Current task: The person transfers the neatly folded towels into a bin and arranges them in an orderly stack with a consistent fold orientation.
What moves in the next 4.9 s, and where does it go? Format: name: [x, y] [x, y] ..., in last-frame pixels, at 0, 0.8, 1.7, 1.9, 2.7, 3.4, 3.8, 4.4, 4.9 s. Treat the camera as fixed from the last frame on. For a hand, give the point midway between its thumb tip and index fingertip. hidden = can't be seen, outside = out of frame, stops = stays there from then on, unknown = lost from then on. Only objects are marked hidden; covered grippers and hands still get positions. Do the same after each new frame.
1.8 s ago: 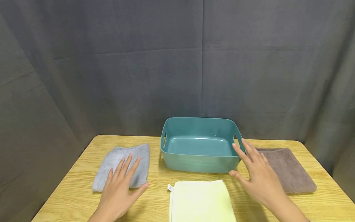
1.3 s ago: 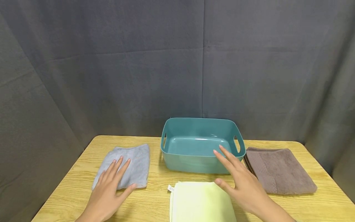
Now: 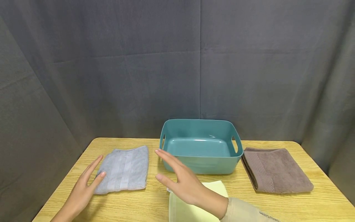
left hand: [109, 159] [108, 156] [109, 155] [109, 156] [110, 160] [111, 167] [111, 167] [111, 165] [108, 163]
right hand: [158, 160] [140, 150] [141, 148] [143, 150] [144, 156] [144, 164] [143, 167] [144, 162] [144, 162]

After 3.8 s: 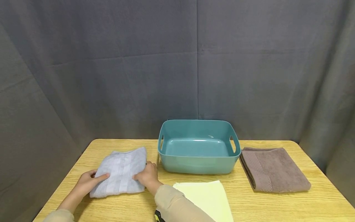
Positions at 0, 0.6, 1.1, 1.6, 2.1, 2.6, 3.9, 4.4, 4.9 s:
light blue folded towel: [120, 173] [119, 172] [118, 171] [115, 172] [116, 173] [120, 176] [145, 186] [159, 185] [172, 185]
left hand: [110, 168] [110, 166] [107, 164] [104, 166] [103, 167] [105, 170] [126, 178] [138, 176] [150, 176]
right hand: [142, 168] [142, 163] [143, 162] [139, 161] [142, 162] [146, 164] [169, 174] [182, 175] [194, 176]

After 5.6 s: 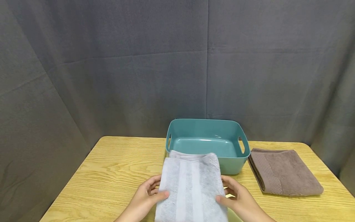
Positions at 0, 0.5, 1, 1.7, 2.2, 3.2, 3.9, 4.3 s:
light blue folded towel: [191, 189] [196, 190] [200, 187] [202, 179] [203, 168] [204, 147] [202, 136] [201, 130]
left hand: [169, 179] [173, 179] [176, 176] [176, 168] [176, 160] [178, 143] [178, 134] [178, 129]
right hand: [214, 182] [219, 184] [224, 181] [226, 172] [226, 161] [227, 144] [224, 133] [222, 128]

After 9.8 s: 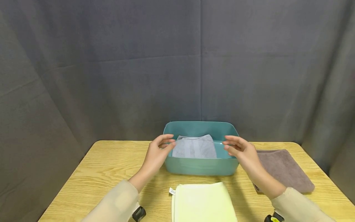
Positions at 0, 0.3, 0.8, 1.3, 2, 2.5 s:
left hand: [176, 138] [173, 143] [166, 152] [165, 162] [167, 177] [173, 189]
right hand: [223, 140] [224, 145] [227, 153] [228, 164] [228, 177] [228, 187]

